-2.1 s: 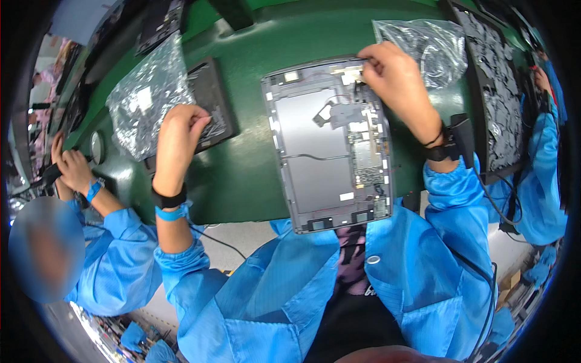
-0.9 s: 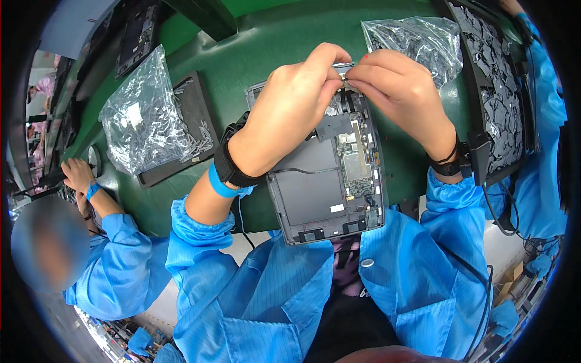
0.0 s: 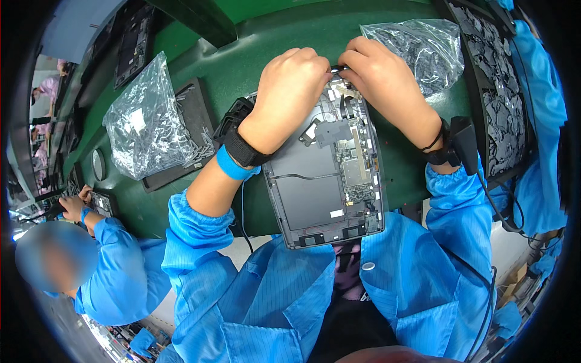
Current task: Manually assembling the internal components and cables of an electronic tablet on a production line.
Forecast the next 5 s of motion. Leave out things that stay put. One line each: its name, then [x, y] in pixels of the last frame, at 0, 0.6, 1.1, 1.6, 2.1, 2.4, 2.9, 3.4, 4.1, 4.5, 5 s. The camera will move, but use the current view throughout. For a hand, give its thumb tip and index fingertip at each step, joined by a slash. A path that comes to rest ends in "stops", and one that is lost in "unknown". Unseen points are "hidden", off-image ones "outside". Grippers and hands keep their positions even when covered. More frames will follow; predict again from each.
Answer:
small gray cover plate: [332, 132] [332, 132] [331, 130] [342, 103] [343, 84] [343, 83] [341, 83] [338, 110] [337, 103] stops
left hand: [325, 76]/[321, 72] [322, 80]/[317, 77] [316, 141]/[313, 121] [344, 91]/[339, 95] [325, 78]/[325, 72] [326, 79]/[326, 74] [325, 81]/[328, 70] [325, 82]/[329, 71] [330, 79]/[332, 73] stops
right hand: [351, 73]/[352, 69] [349, 77]/[349, 73] [371, 78]/[367, 67] [372, 125]/[357, 112] [358, 111]/[349, 98] [356, 116]/[353, 103] [363, 114]/[353, 95] [359, 136]/[354, 123] [352, 76]/[351, 71] [358, 86]/[357, 75] [356, 103]/[352, 82]

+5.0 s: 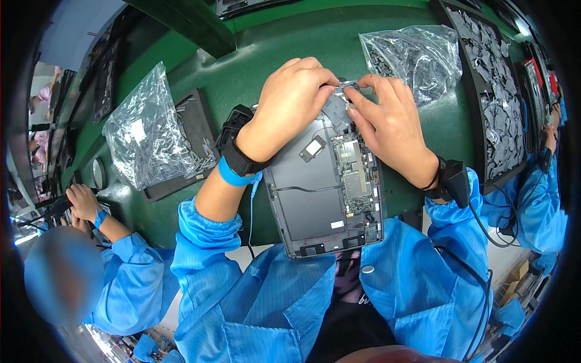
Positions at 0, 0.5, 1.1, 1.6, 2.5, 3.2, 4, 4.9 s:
open gray tablet chassis: [323, 174] [323, 174] [323, 174] [323, 174] [323, 174] [323, 174] outside outside
small gray cover plate: [337, 112] [337, 112] [335, 112] [344, 95] [350, 98] [341, 98] hidden hidden
left hand: [329, 88]/[331, 83] [331, 90]/[331, 86] [330, 87]/[329, 82] [327, 90]/[329, 82] [328, 93]/[332, 81] [274, 162]/[282, 143] [353, 144]/[336, 96] [350, 151]/[336, 101]
right hand: [355, 113]/[351, 92] [354, 115]/[350, 92] [359, 127]/[345, 112] [364, 124]/[356, 106] [358, 130]/[354, 119] [374, 176]/[381, 131] outside outside

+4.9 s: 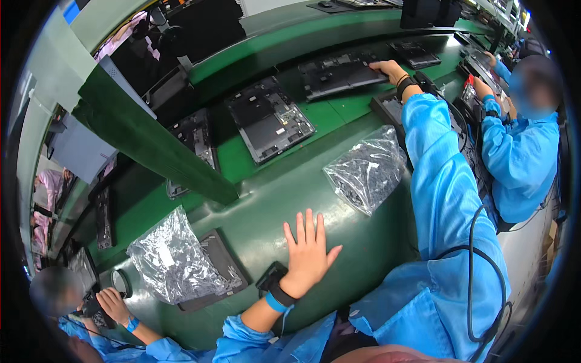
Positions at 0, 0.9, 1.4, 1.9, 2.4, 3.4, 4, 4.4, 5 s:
open gray tablet chassis: [343, 75] [301, 245] [311, 266] [312, 270] stops
left hand: [337, 247]/[316, 216] [253, 242]/[263, 231] [268, 265]/[264, 270] [307, 228]/[303, 209] [323, 257]/[320, 236] [224, 263]/[221, 260] [225, 268]/[221, 264] [225, 271]/[221, 270] [225, 262]/[222, 262]
right hand: [362, 64]/[365, 68] [372, 173]/[365, 168] [347, 183]/[348, 179] [347, 175]/[349, 175] [349, 174]/[345, 165] [317, 198]/[319, 192] [318, 197]/[314, 188] [323, 201]/[321, 197] [324, 202]/[320, 195]

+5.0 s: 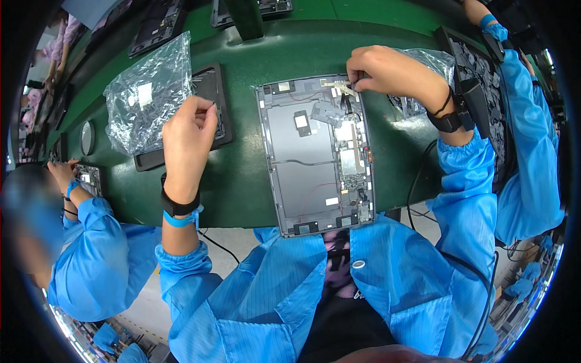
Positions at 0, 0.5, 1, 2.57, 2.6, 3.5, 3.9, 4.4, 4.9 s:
thin gray button strip: [213, 103] [320, 84] [323, 85] [322, 88] [322, 88] hidden hidden [332, 76] [338, 77]
left hand: [214, 110]/[209, 109] [317, 88]/[319, 81] [317, 88]/[318, 81] [317, 92]/[318, 85] [317, 93]/[318, 85] [329, 85]/[326, 63] [339, 84]/[334, 59] [327, 76]/[325, 73] [327, 79]/[324, 76]
right hand: [360, 86]/[358, 77] [364, 77]/[363, 71] [357, 87]/[363, 82] [357, 85]/[356, 74] [357, 85]/[356, 74] [352, 78]/[346, 71] [368, 63]/[357, 59] [361, 64]/[355, 61] [351, 82]/[357, 79]

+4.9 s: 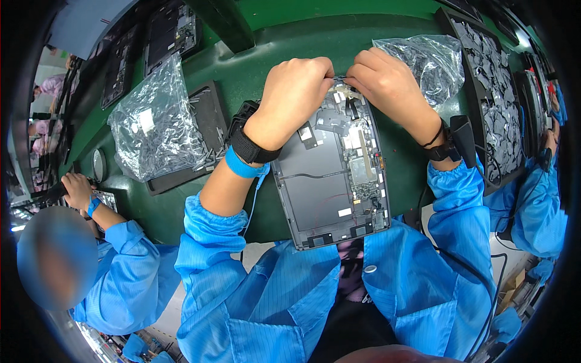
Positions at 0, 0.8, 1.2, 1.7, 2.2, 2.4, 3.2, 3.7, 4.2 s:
small gray cover plate: [331, 122] [331, 122] [331, 122] [342, 118] [349, 90] [346, 88] [345, 87] [344, 91] [348, 87]
left hand: [327, 81]/[324, 78] [328, 82]/[324, 78] [328, 80]/[321, 79] [324, 137]/[335, 112] [332, 89]/[336, 70] [330, 86]/[329, 74] [329, 81]/[328, 77] [326, 86]/[328, 81] [281, 147]/[265, 117]
right hand: [353, 82]/[359, 78] [347, 79]/[348, 75] [347, 80]/[351, 76] [374, 80]/[368, 71] [370, 109]/[366, 97] [368, 105]/[360, 93] [363, 108]/[354, 91] [367, 125]/[353, 102] [382, 143]/[384, 104]

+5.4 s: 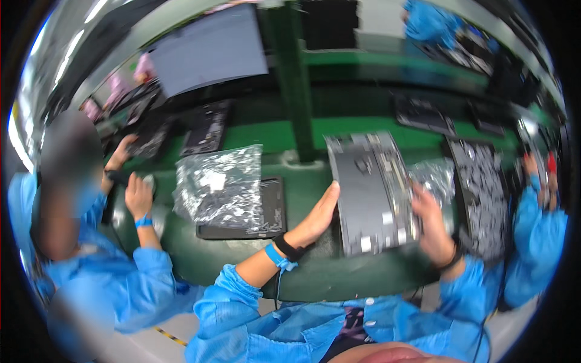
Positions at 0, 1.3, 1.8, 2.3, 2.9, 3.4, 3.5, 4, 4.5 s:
open gray tablet chassis: [372, 191] [339, 132] [339, 132] [339, 132] [339, 132] [339, 132] [339, 132] hidden hidden
open gray tablet chassis: [424, 115] [409, 107] [400, 156] [356, 247] [354, 253] stops
left hand: [340, 191]/[347, 186] [374, 255]/[375, 217] [366, 142]/[377, 141] [322, 231]/[325, 226] [330, 227]/[323, 220] [370, 226]/[378, 206] [371, 242]/[380, 222] [292, 223]/[293, 214] [275, 213]/[271, 208]
right hand: [409, 201]/[404, 181] [444, 114]/[442, 112] [424, 180]/[428, 170] [410, 184]/[409, 182] [402, 183]/[403, 179] [391, 192]/[389, 190] [387, 197]/[386, 194] [388, 202]/[390, 199] [389, 204]/[387, 195]

